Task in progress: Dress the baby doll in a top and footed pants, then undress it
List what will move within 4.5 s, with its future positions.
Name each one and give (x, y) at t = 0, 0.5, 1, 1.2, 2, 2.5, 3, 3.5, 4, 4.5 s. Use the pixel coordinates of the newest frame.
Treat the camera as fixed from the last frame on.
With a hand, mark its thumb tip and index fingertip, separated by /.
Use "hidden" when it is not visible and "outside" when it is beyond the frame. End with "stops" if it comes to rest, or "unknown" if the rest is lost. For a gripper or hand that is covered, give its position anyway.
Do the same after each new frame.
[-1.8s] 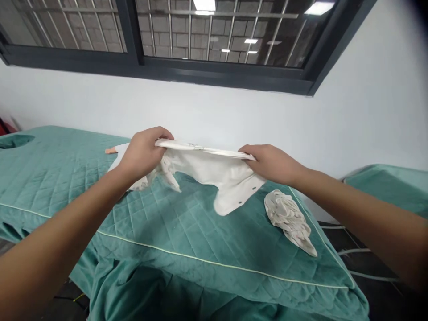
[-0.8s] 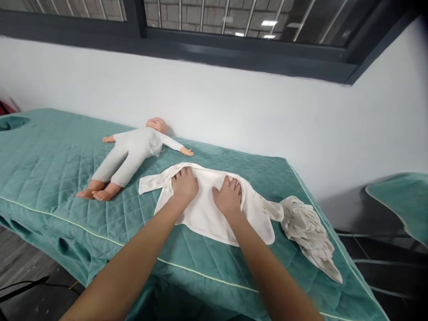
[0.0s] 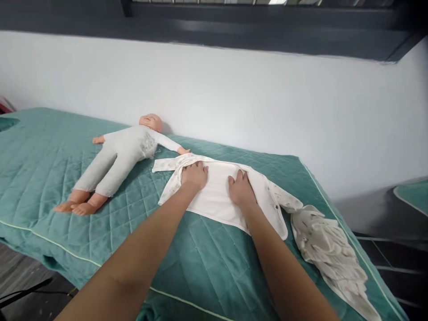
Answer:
left hand: (206, 165)/(201, 163) (207, 171)/(199, 164) (186, 202)/(187, 192) (177, 197)/(178, 192) (165, 189)/(168, 193) (179, 196)/(181, 197) (157, 185)/(159, 185) (181, 197)/(188, 189) (161, 178)/(164, 175) (162, 164)/(162, 155)
right hand: (231, 175)/(240, 169) (228, 177)/(233, 170) (209, 175)/(211, 165) (196, 162)/(201, 155) (194, 163)/(199, 154) (206, 165)/(206, 157) (203, 158)/(203, 149) (184, 174)/(184, 162) (188, 172)/(193, 160) (194, 169)/(200, 159)

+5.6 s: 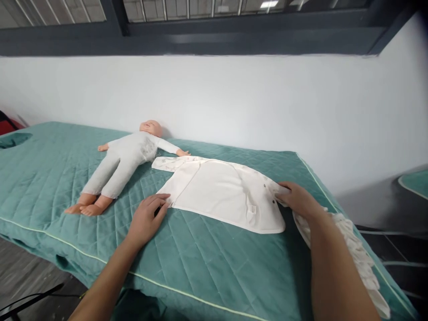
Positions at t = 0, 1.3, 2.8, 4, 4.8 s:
white printed baby top: (219, 191) (218, 191) (223, 191) (223, 191) (202, 190)
baby doll with white cloth body: (132, 152) (132, 152) (128, 147) (218, 174) (221, 180)
left hand: (168, 204)/(169, 208) (168, 203)/(168, 207) (110, 146)/(125, 156) unknown
right hand: (277, 193)/(275, 185) (296, 184)/(293, 175) (142, 126)/(161, 125) (220, 140)/(232, 133) (186, 159)/(190, 154)

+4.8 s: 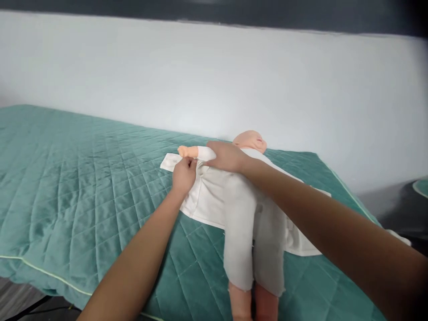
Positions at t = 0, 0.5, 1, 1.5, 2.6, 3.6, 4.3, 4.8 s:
white printed baby top: (217, 196) (219, 197) (219, 194) (221, 193) (250, 190) hidden (241, 194) (240, 182)
baby doll with white cloth body: (253, 192) (263, 193) (260, 189) (256, 188) (253, 200) (231, 193) (233, 191) (230, 185)
left hand: (195, 161)/(196, 165) (202, 163)/(201, 167) (197, 169)/(195, 170) (216, 165)/(214, 168) (270, 210)/(275, 203) (288, 188)/(292, 181) (285, 179)/(292, 171) (283, 183)/(281, 182)
right hand: (205, 161)/(207, 155) (209, 169)/(216, 165) (277, 155)/(282, 152) (287, 170)/(286, 171) (265, 181)/(262, 168) unknown

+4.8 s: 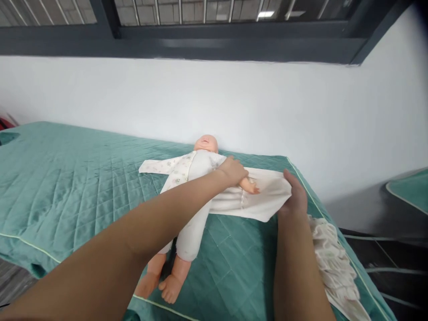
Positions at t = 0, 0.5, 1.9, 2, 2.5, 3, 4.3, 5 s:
white printed baby top: (214, 183) (213, 184) (195, 179) (193, 179) (192, 176) (191, 177) (201, 171) (206, 172)
left hand: (240, 180)/(241, 179) (231, 178)/(234, 170) (166, 184)/(170, 177) (164, 195)/(168, 186) (162, 202)/(164, 197) (160, 209)/(159, 209) (183, 159)/(187, 159) (178, 159)/(183, 159)
right hand: (284, 170)/(284, 177) (257, 168)/(245, 166) (206, 187)/(204, 173) (203, 191)/(202, 171) (212, 218)/(217, 200) (214, 219)/(213, 218) (244, 169)/(244, 171) (261, 176)/(263, 172)

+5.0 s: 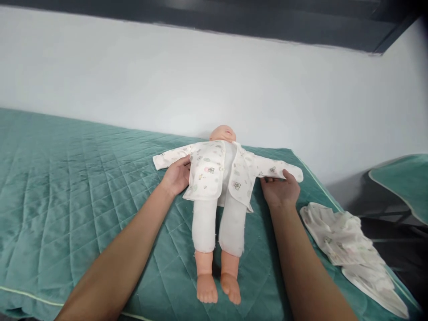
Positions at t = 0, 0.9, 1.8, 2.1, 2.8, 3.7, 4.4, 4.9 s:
white printed footed pants: (348, 248) (348, 248) (348, 248) (348, 248) (348, 248) (348, 248) (328, 256) hidden
left hand: (191, 156)/(196, 156) (163, 151)/(163, 151) (222, 191)/(224, 175) (216, 202)/(227, 176) (186, 161)/(186, 163) (164, 197)/(162, 195) (216, 309)/(218, 288) unknown
right hand: (283, 171)/(284, 168) (287, 175)/(308, 168) (221, 198)/(230, 160) (233, 180)/(231, 163) (241, 178)/(239, 169) (314, 253)/(321, 234) (325, 257)/(334, 253) unknown

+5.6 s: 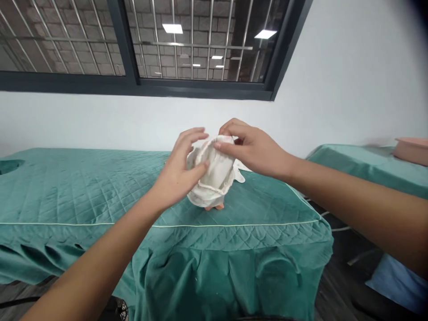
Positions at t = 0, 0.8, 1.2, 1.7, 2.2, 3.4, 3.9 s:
white printed footed pants: (211, 172) (213, 186) (193, 196) (213, 200) (210, 201) (212, 204) (213, 222)
left hand: (209, 161)/(211, 136) (210, 145)/(202, 144) (200, 149)/(197, 155) (220, 175)/(211, 181) (217, 165)/(218, 166) (215, 181)/(217, 182) (219, 197)/(221, 200)
right hand: (215, 143)/(221, 149) (227, 167)/(225, 170) (216, 168)/(220, 166) (230, 153)/(239, 156) (219, 181)/(218, 181) (221, 182)/(217, 184) (221, 202)/(217, 203)

